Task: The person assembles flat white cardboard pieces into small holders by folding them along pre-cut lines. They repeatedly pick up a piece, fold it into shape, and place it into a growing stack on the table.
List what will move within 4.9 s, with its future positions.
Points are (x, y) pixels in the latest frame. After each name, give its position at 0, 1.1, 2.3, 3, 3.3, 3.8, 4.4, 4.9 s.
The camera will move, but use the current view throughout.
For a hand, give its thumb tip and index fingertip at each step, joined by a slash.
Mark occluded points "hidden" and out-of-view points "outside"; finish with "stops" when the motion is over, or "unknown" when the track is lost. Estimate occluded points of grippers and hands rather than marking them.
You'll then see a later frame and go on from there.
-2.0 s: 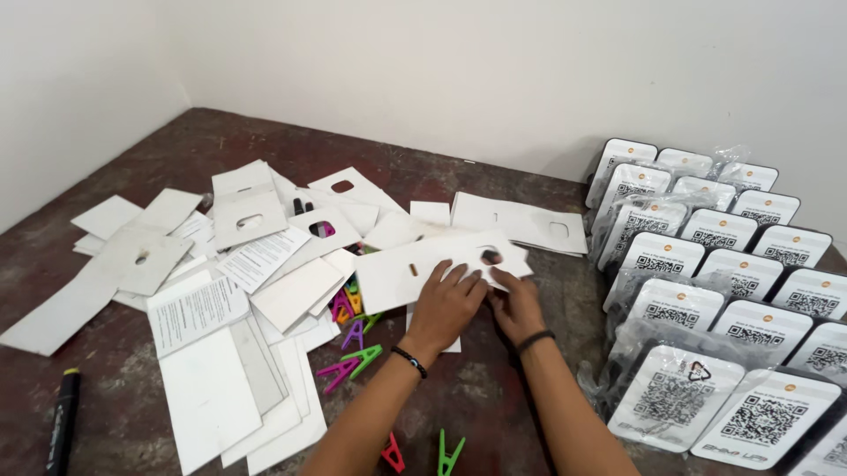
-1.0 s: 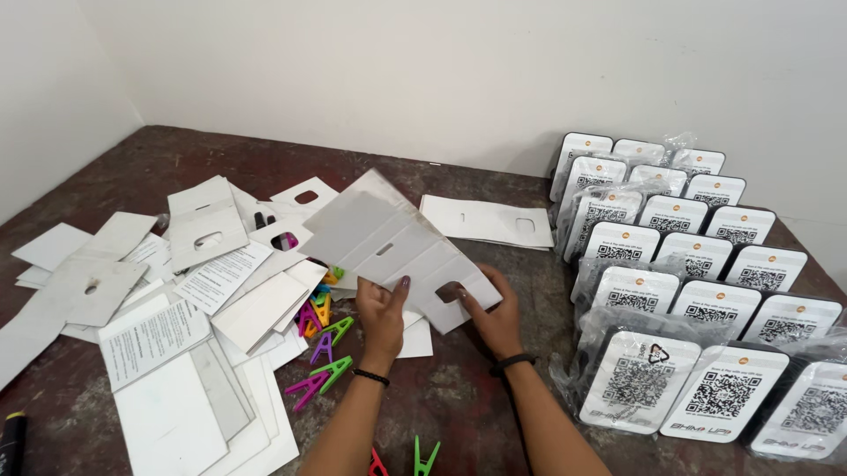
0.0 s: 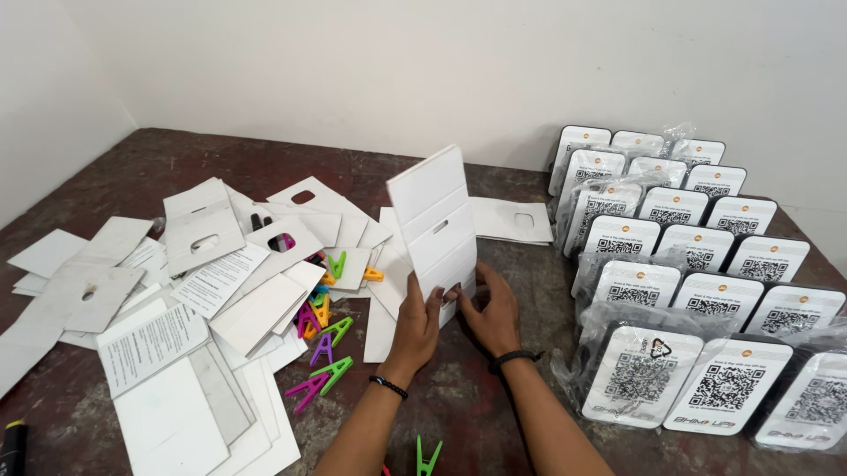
bunch of white slotted cardboard pieces: (437, 230) (438, 257) (481, 215) stops
left hand: (440, 291)/(432, 268) (390, 278)/(357, 260) (422, 214)/(413, 204) (429, 224)/(423, 203) (420, 229)/(409, 208) (418, 229)/(416, 215) (380, 257)/(380, 238) (322, 256)/(297, 241)
right hand: (458, 293)/(474, 263) (507, 272)/(510, 266) (541, 242)/(557, 233) (519, 247)/(535, 235) (498, 255)/(529, 234) (495, 255)/(505, 243) (438, 257)/(439, 242) (349, 236)/(362, 215)

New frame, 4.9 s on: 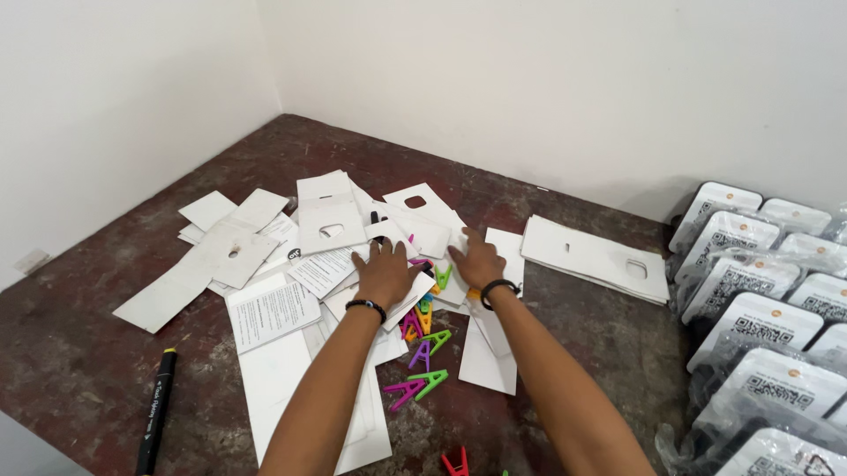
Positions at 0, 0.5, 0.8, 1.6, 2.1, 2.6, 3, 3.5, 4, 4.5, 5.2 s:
bunch of white slotted cardboard pieces: (430, 213) (430, 213) (430, 213) (430, 213) (430, 213) (430, 213) (430, 213) (469, 234) (528, 190) (532, 291) (539, 279)
cross-shaped white cardboard piece: hidden hidden hidden (448, 239) (456, 231) (474, 219) (446, 207) (444, 240) stops
printed paper leaflet: (324, 270) (324, 270) (365, 261) (321, 290) stops
left hand: (422, 265)/(400, 244) (436, 279)/(442, 255) (461, 280)/(485, 248) (408, 277)/(414, 243) (405, 279)/(410, 244) (408, 281)/(413, 246) (410, 281)/(412, 248) (414, 279)/(422, 249) (419, 283)/(433, 256) (548, 351)/(580, 343) (493, 299)/(487, 276)
right hand: (450, 249)/(465, 230) (449, 246)/(448, 247) (487, 229)/(483, 232) (445, 253)/(471, 236) (462, 240)/(473, 230) (510, 256)/(526, 252) (476, 245)/(464, 241) (472, 252)/(481, 250) (574, 250)/(593, 232) (590, 319)/(574, 313) (567, 316)/(556, 311)

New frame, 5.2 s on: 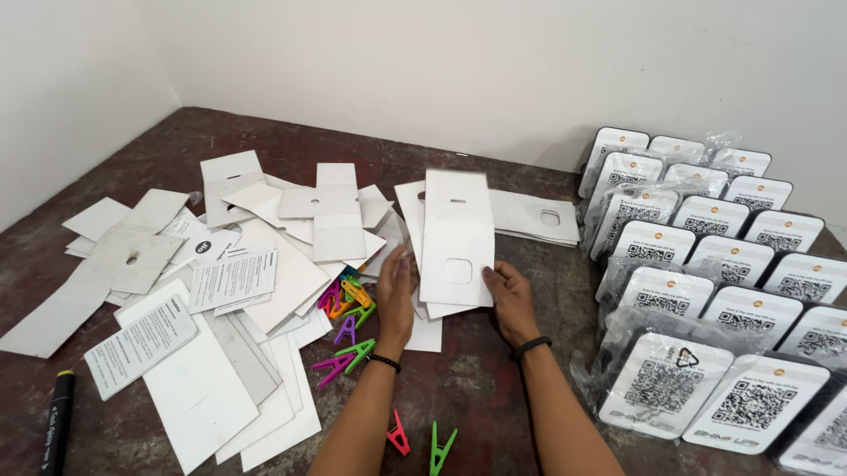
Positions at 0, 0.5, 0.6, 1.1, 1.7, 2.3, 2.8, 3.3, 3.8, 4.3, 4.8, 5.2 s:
bunch of white slotted cardboard pieces: (457, 238) (454, 211) (450, 215) (465, 256) (495, 298) (475, 253) (435, 246) (417, 240) (434, 239) (497, 248) (487, 247) (509, 220)
left hand: (412, 262)/(406, 242) (433, 275)/(422, 247) (437, 276)/(429, 250) (433, 281)/(434, 253) (450, 284)/(464, 289) (416, 267)/(430, 258) (430, 270)/(412, 240) (423, 269)/(402, 245) (429, 271)/(412, 242) (434, 280)/(431, 256) (438, 276)/(434, 256) (437, 277)/(429, 251)
right hand: (485, 268)/(477, 265) (485, 268)/(482, 270) (492, 265)/(485, 270) (552, 256)/(510, 258) (542, 266)/(546, 247) (553, 260)/(543, 253) (463, 282)/(466, 276) (454, 296)/(455, 278) (473, 280)/(480, 265) (477, 278)/(492, 254) (490, 270)/(493, 253) (499, 263)/(501, 250)

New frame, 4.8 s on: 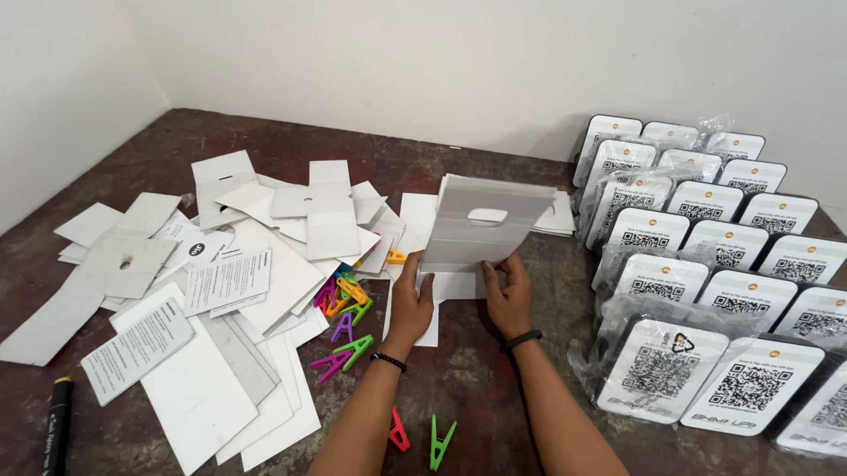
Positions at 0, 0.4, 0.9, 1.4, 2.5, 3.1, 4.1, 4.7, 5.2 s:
bunch of white slotted cardboard pieces: (474, 238) (491, 217) (490, 229) (496, 228) (452, 247) (453, 248) (503, 204) stops
left hand: (433, 272)/(429, 252) (433, 273)/(424, 247) (429, 273)/(420, 243) (432, 275)/(429, 259) (385, 264)/(380, 244) (392, 270)/(378, 246) (440, 222)/(435, 202) (442, 225)/(432, 205) (449, 219)/(438, 202)
right hand: (486, 264)/(489, 247) (495, 257)/(497, 244) (521, 249)/(517, 254) (523, 250)/(519, 254) (511, 266)/(543, 239) (517, 253)/(528, 253) (551, 226)/(564, 222) stops

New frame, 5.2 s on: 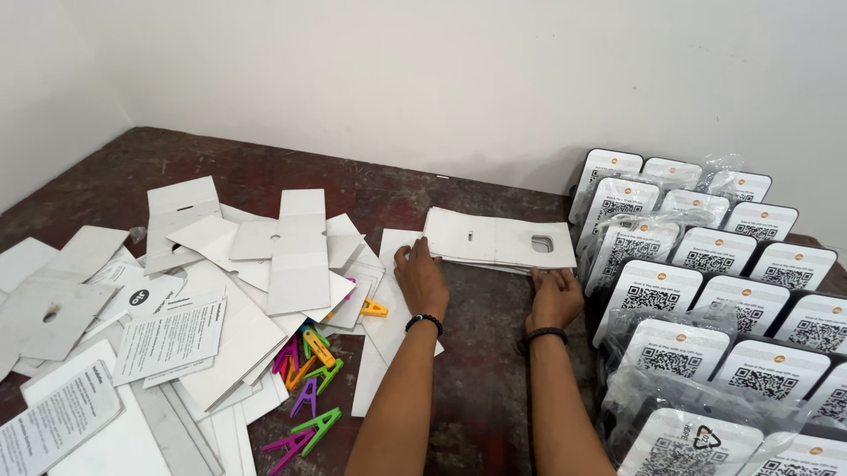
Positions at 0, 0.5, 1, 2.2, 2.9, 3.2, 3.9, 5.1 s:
bunch of white slotted cardboard pieces: hidden hidden hidden hidden hidden hidden (230, 331) (316, 235)
left hand: (436, 260)/(424, 240) (438, 260)/(427, 241) (434, 261)/(429, 246) (487, 278)/(469, 254) (470, 322)/(466, 310) (347, 317)/(353, 308) (240, 343)/(246, 334) (287, 339)/(270, 334)
right hand: (545, 274)/(560, 266) (543, 275)/(568, 269) (489, 282)/(488, 271) (491, 280)/(505, 259) (470, 288)/(472, 274) (380, 322)/(376, 310) (275, 337)/(292, 325) (396, 289)/(398, 268)

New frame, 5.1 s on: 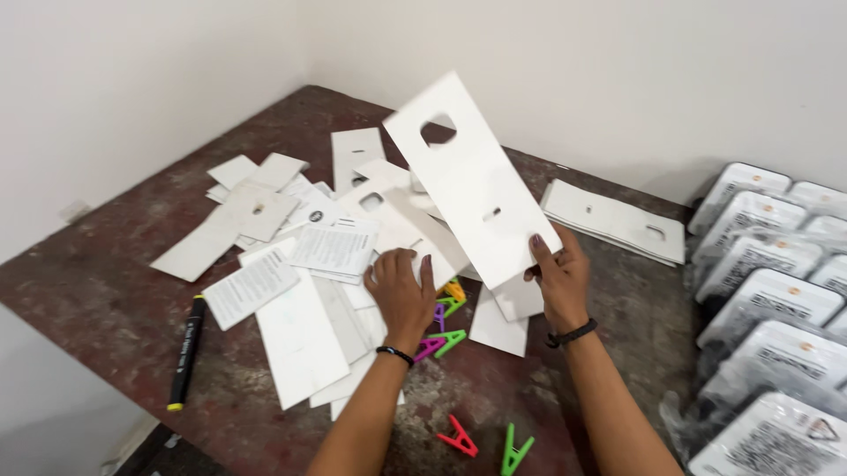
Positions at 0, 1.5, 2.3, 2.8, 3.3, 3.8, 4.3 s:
bunch of white slotted cardboard pieces: (472, 181) (511, 253) (519, 253) (550, 246) (559, 246) (579, 251) (573, 251)
left hand: (429, 261)/(414, 256) (509, 331)/(505, 307) (449, 279)/(453, 280) (459, 292)/(470, 268) (525, 301)/(527, 277) (547, 315)/(530, 261) (534, 309)/(528, 272)
right hand: (533, 238)/(534, 222) (546, 290)/(558, 273) (576, 281)/(587, 264) (577, 278)/(588, 256) (578, 293)/(587, 268) (594, 281)/(588, 281) (569, 293)/(592, 269)

